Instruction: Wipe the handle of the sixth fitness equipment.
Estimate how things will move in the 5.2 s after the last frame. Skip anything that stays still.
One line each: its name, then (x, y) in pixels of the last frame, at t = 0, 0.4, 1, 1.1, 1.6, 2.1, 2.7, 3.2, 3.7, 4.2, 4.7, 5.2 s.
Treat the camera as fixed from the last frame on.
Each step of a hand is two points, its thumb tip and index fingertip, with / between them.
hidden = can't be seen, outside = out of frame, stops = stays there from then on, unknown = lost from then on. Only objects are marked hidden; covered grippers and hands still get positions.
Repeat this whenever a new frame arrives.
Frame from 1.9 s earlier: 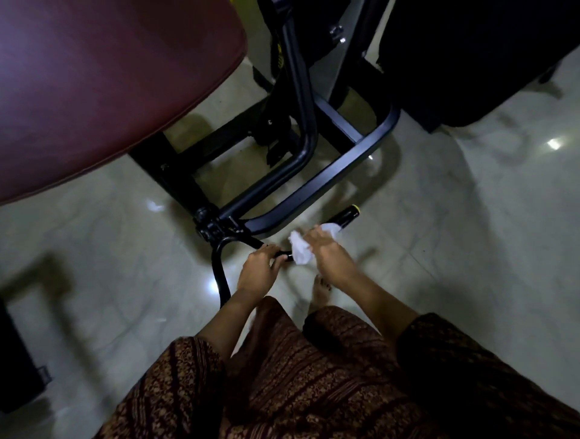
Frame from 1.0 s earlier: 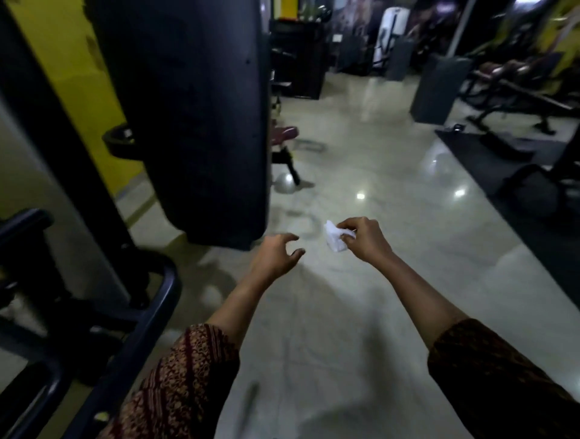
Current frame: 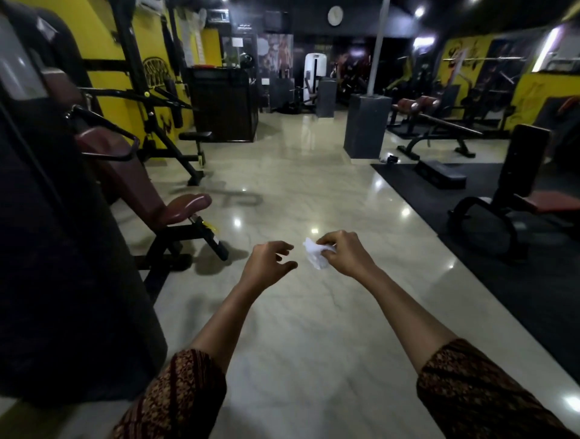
white cleaning wipe: (315, 253) (278, 183) (230, 153) (215, 151) (149, 138) (79, 124) (43, 145) (54, 131) (58, 129) (54, 129) (63, 125) (54, 104)
left hand: (295, 260)/(289, 243) (262, 188)/(255, 180) (218, 156)/(213, 152) (209, 152)/(204, 148) (141, 137)/(131, 134) (79, 137)/(66, 132) (36, 144)/(25, 139) (50, 143)/(39, 137) (51, 143)/(43, 136) (51, 144)/(44, 137) (60, 136)/(48, 135) (58, 128)/(47, 127)
right hand: (326, 247)/(316, 242) (283, 177)/(276, 176) (232, 150)/(227, 150) (220, 148)/(214, 147) (151, 133)/(142, 131) (82, 119)/(72, 117) (47, 142)/(19, 133) (57, 133)/(57, 136) (53, 137)/(41, 140) (61, 132)/(49, 137) (73, 135)/(65, 135) (47, 103)/(42, 104)

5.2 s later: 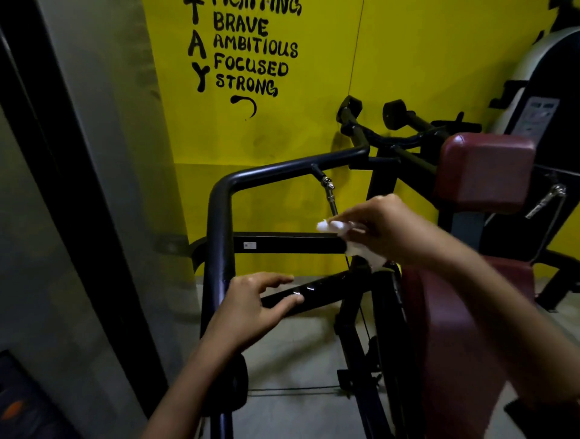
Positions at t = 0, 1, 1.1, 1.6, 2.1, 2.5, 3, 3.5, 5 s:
white cleaning wipe: (355, 243) (357, 272) (368, 266) (369, 266) (354, 275) (363, 267) (354, 274) (303, 294) (329, 281)
left hand: (304, 295)/(298, 276) (308, 298)/(310, 282) (308, 298)/(309, 284) (307, 297)/(308, 285) (307, 297)/(308, 286) (306, 297)/(307, 285) (309, 302)/(306, 284) (285, 304)/(283, 295) (244, 317)/(248, 281)
right hand: (339, 235)/(331, 232) (366, 273)/(351, 278) (378, 270)/(365, 275) (376, 275)/(360, 275) (355, 283)/(357, 283) (364, 274)/(386, 275) (359, 281)/(342, 280) (290, 288)/(319, 285) (293, 299)/(291, 295)

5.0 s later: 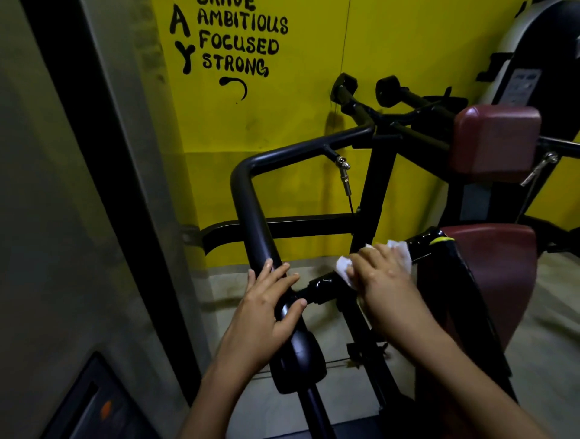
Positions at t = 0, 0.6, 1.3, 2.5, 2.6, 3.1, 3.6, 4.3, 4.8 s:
white cleaning wipe: (381, 255) (370, 263) (383, 256) (424, 239) (423, 240) (457, 205) (460, 282) (448, 266) (489, 373)
left hand: (312, 297)/(303, 263) (330, 292)/(325, 277) (333, 292)/(323, 277) (368, 272)/(362, 265) (371, 272)/(363, 261) (370, 271)/(363, 257) (363, 292)/(359, 258) (438, 266)/(438, 232) (459, 280)/(458, 245)
right hand: (347, 276)/(342, 272) (349, 287)/(326, 260) (341, 288)/(337, 287) (411, 245)/(407, 252) (396, 251)/(405, 257) (454, 188)/(453, 209) (458, 317)/(435, 275) (443, 266)/(451, 240) (477, 326)/(471, 340)

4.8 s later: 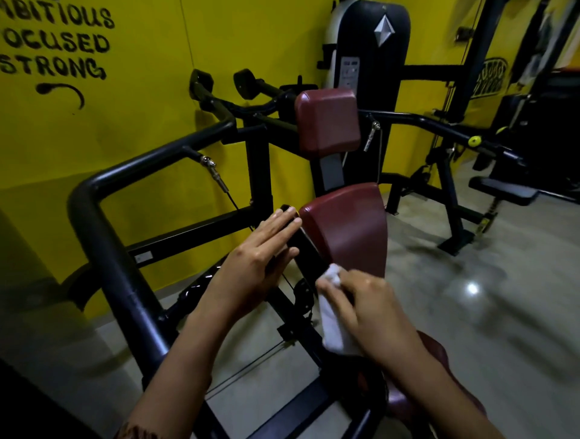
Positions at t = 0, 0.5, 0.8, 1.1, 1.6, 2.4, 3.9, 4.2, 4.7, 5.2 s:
white cleaning wipe: (333, 312) (328, 208) (310, 273) (287, 222) (288, 228) (298, 235) (368, 396) (357, 405) (373, 390) (307, 280)
left hand: (297, 245)/(296, 215) (288, 254)/(288, 214) (286, 260)/(281, 214) (285, 258)/(276, 213) (271, 263)/(275, 215) (284, 255)/(275, 214) outside outside outside (367, 335)/(312, 315)
right hand: (315, 279)/(321, 291) (321, 217)/(322, 183) (314, 269)/(312, 227) (289, 217)/(278, 227) (287, 241)/(290, 222) (286, 232)/(291, 253) outside (353, 424)/(344, 404) (392, 393)/(361, 387) (313, 281)/(295, 285)

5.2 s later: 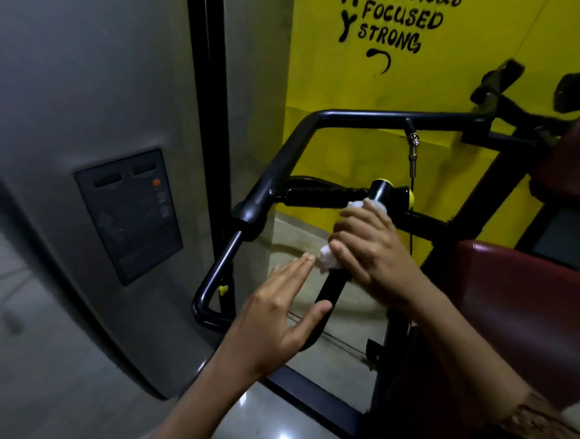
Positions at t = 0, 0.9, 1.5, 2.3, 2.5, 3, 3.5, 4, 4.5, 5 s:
white cleaning wipe: (343, 234) (360, 206) (370, 189) (369, 199) (362, 224) (363, 205) (352, 173) (293, 205) (304, 200) (295, 202)
left hand: (329, 299)/(316, 250) (345, 283)/(338, 242) (342, 284)/(336, 246) (338, 286)/(333, 251) (337, 287)/(332, 251) (335, 288)/(329, 250) (295, 218)/(294, 195) (280, 196)/(290, 178) (284, 200)/(294, 188) (283, 200)/(290, 189)
right hand: (338, 229)/(338, 235) (362, 213)/(340, 202) (366, 198)/(348, 197) (365, 206)/(381, 172) (357, 238)/(382, 201) (342, 231)/(339, 238) (349, 159)/(359, 182) (292, 201)/(287, 196) (302, 207)/(312, 202) (299, 214)/(299, 205)

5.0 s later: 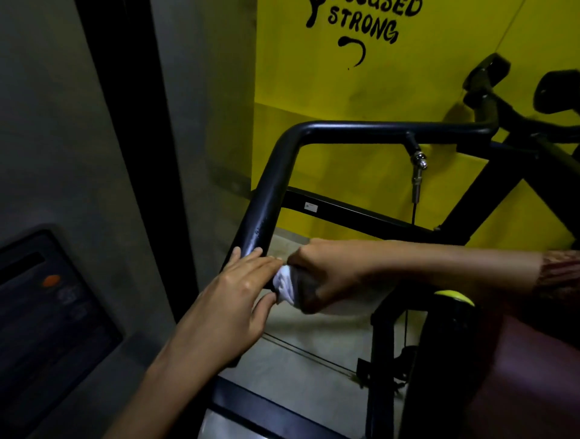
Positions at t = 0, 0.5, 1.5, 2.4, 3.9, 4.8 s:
white cleaning wipe: (290, 286) (344, 239) (344, 311) (395, 307) (340, 271) (288, 307)
left hand: (273, 293)/(281, 263) (279, 291)/(276, 252) (278, 293)/(269, 251) (284, 299)/(283, 264) (281, 291)/(296, 259) (272, 284)/(297, 268)
right hand: (299, 307)/(297, 290) (322, 248)/(319, 229) (357, 297)/(320, 287) (416, 313)/(377, 292) (329, 298)/(359, 249) (304, 314)/(326, 268)

